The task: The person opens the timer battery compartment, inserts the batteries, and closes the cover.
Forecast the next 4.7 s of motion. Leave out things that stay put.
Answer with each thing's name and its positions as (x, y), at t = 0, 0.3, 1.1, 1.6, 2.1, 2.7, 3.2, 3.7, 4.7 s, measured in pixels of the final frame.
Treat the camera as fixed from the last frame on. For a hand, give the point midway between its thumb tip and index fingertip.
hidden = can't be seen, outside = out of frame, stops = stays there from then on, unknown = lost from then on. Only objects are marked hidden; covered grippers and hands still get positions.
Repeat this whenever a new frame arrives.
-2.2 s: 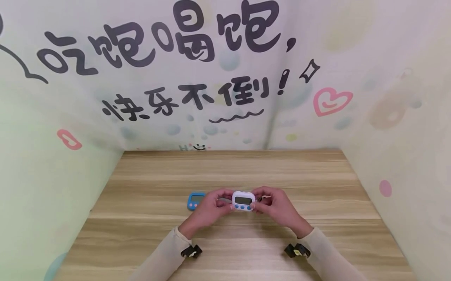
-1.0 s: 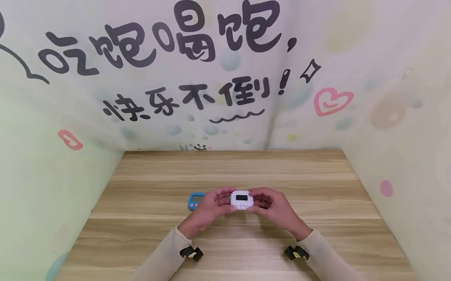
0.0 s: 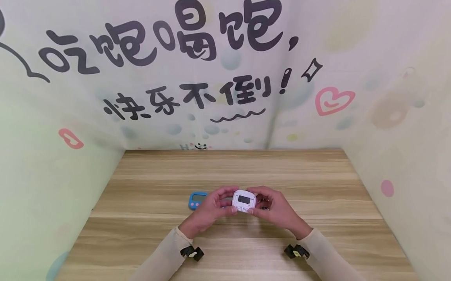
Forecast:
white battery cover: hidden hidden (252, 206) (251, 207) (252, 206) (250, 203) (253, 215) (256, 225) (256, 230)
right hand: (247, 200) (248, 201) (247, 203) (244, 202) (247, 200) (247, 200) (251, 212) (255, 221) (257, 201)

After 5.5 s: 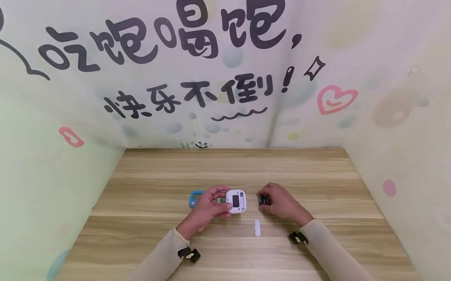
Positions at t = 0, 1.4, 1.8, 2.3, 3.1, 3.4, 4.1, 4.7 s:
white digital timer: (236, 201) (237, 204) (237, 204) (239, 205) (241, 208) (241, 211) (235, 205) (235, 206)
black battery: (261, 200) (244, 206) (245, 207) (245, 206) (248, 207) (248, 208) (242, 205) (242, 206)
left hand: (230, 198) (232, 200) (233, 199) (233, 201) (236, 204) (236, 206) (230, 201) (230, 201)
right hand: (257, 201) (242, 208) (243, 209) (242, 207) (244, 208) (244, 209) (250, 212) (253, 228)

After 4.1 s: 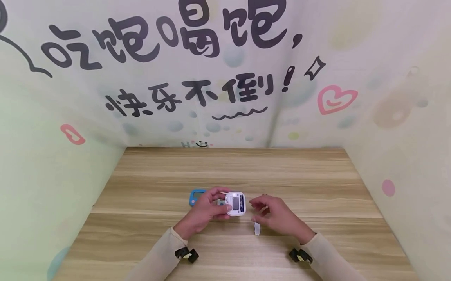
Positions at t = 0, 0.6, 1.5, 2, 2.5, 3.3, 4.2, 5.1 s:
white battery cover: (257, 228) (257, 228) (257, 224) (257, 223) (255, 218) (249, 208) (248, 211) (247, 207)
right hand: (250, 211) (253, 226) (255, 225) (255, 224) (252, 219) (247, 205) stops

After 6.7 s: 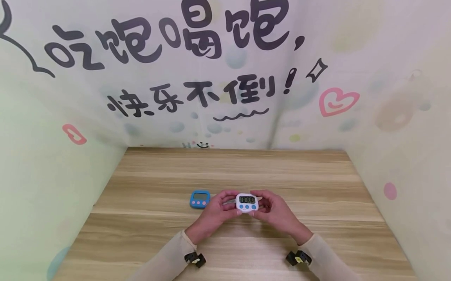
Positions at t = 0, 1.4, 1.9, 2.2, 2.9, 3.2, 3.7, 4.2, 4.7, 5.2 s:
white digital timer: (229, 201) (229, 201) (229, 201) (229, 201) (227, 203) (227, 202) (231, 200) (235, 200) (238, 201) (238, 203)
left hand: (240, 202) (245, 203) (234, 194) (227, 196) (223, 202) (223, 201) (226, 198) (230, 198) (232, 198) (232, 203)
right hand: (249, 203) (249, 202) (245, 197) (239, 197) (230, 202) (230, 202) (233, 200) (239, 199) (243, 199) (244, 200)

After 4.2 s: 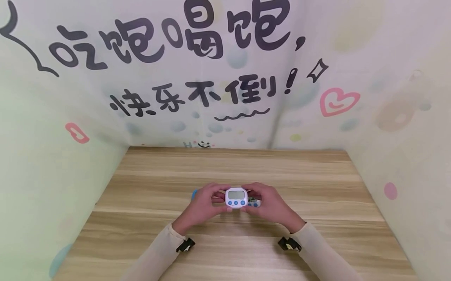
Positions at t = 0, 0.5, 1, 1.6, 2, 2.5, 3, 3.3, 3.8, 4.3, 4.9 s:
white digital timer: (236, 197) (239, 199) (239, 201) (238, 199) (238, 202) (240, 202) (239, 201) (240, 197) (241, 201) (241, 203) (241, 209)
left hand: (231, 197) (233, 197) (233, 202) (234, 199) (234, 201) (236, 202) (235, 201) (232, 197) (238, 200) (239, 202) (240, 208)

